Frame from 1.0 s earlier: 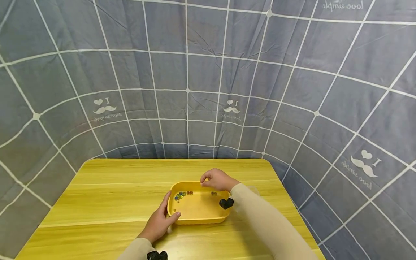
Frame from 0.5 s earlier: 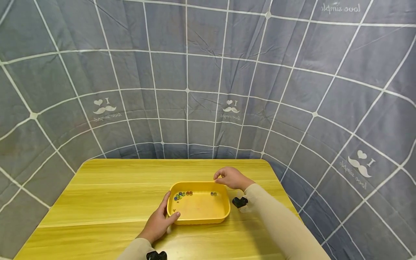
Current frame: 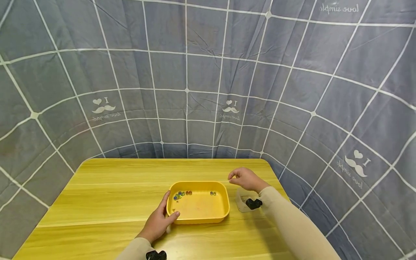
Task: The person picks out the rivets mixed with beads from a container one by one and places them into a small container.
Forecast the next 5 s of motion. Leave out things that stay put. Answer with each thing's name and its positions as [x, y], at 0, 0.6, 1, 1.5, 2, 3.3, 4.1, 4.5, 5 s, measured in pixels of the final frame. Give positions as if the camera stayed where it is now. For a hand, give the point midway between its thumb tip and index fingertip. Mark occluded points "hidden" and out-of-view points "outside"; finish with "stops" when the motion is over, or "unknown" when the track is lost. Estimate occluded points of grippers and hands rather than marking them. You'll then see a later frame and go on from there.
small metal rivet: [229, 181] [242, 185] [249, 186] [251, 189] [250, 191] [249, 190] hidden hidden hidden
right hand: [227, 182] [240, 186] [247, 186] [249, 189] [249, 192] [248, 190] [229, 186] [216, 183] [199, 183]

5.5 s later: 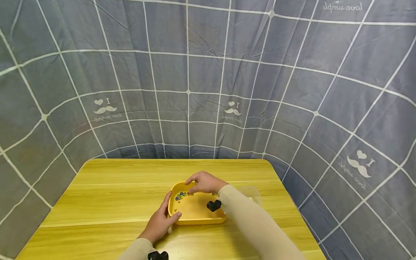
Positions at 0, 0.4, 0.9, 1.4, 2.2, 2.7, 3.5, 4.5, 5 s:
right hand: [185, 190] [178, 195] [177, 199] [177, 204] [174, 209] [174, 209] [173, 212] [174, 209] [175, 208]

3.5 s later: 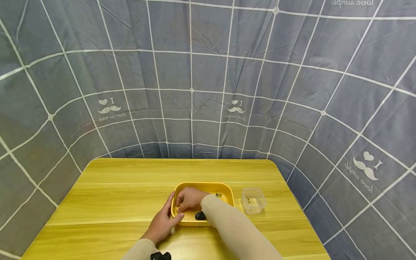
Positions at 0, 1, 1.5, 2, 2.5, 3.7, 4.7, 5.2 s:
right hand: [176, 212] [176, 210] [177, 208] [178, 207] [179, 209] [183, 206] [182, 205] [186, 212]

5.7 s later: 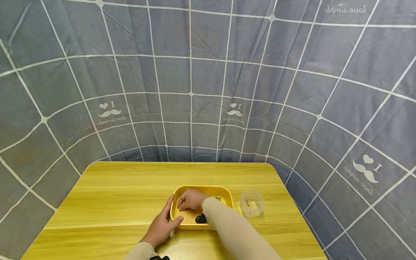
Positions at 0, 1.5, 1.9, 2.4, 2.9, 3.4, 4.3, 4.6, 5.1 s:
small metal rivet: hidden [188, 199] [194, 198] [201, 195] [212, 190] [224, 186] [242, 184] [245, 187] [251, 194]
right hand: [177, 211] [186, 200] [191, 198] [198, 195] [210, 190] [221, 186] [240, 184] [243, 187] [249, 193]

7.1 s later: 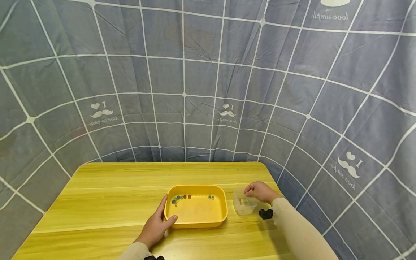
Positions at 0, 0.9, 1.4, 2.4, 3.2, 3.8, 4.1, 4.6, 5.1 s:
right hand: [243, 196] [243, 193] [223, 185] [182, 200] [174, 207] stops

